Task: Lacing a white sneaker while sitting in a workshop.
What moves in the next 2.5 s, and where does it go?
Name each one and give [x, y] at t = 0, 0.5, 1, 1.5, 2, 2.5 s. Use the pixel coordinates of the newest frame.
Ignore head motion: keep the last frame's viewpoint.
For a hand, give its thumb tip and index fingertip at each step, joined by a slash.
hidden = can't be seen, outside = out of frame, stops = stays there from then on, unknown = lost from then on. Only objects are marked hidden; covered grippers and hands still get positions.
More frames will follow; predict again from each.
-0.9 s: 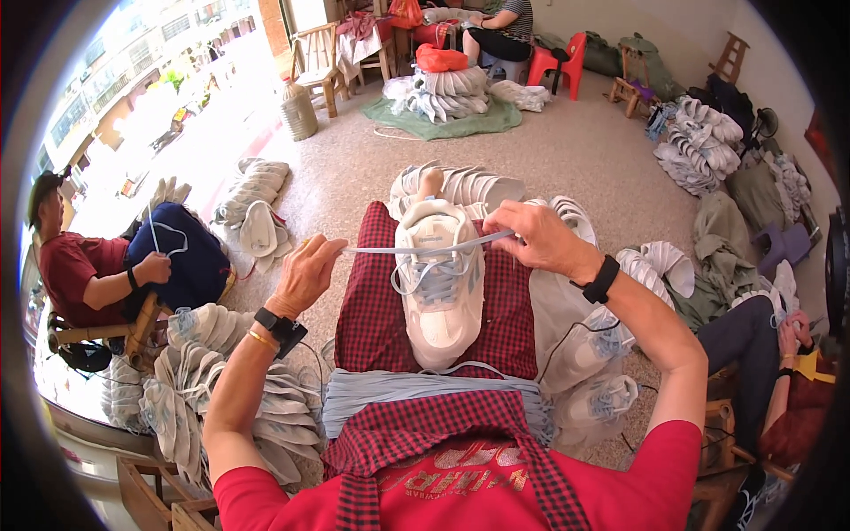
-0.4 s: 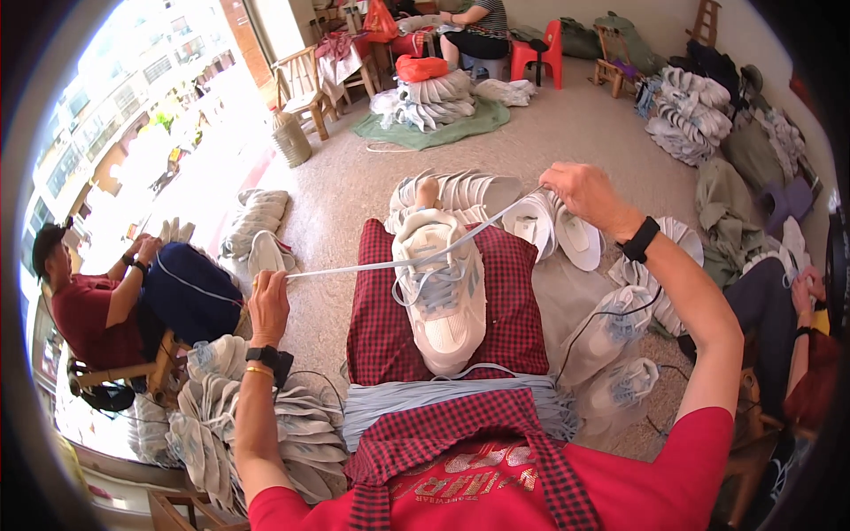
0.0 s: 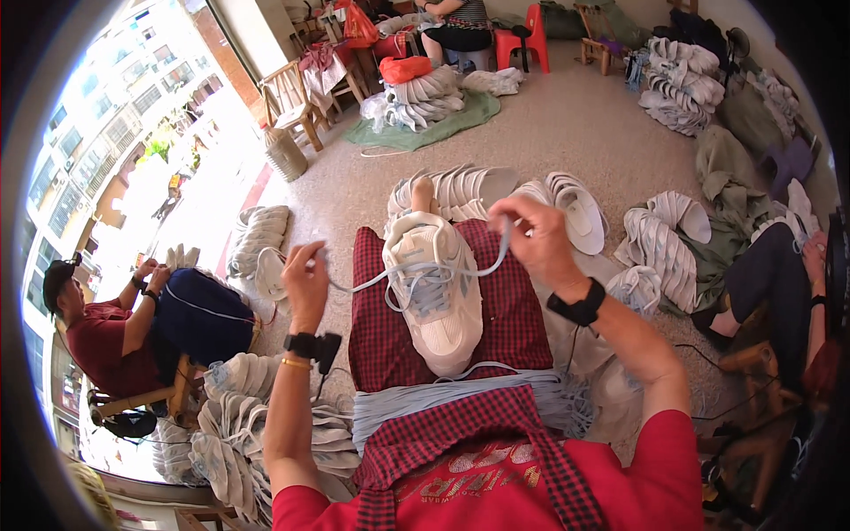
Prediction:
left hand: [322, 252]/[324, 243] [417, 256]/[426, 249] [421, 253]/[431, 245] [345, 244]/[349, 242] [380, 269]/[379, 261] [393, 266]/[391, 266]
right hand: [502, 221]/[495, 213] [455, 251]/[457, 243] [455, 247]/[439, 233] [445, 242]/[441, 236] [443, 225]/[419, 219] [416, 262]/[394, 242]

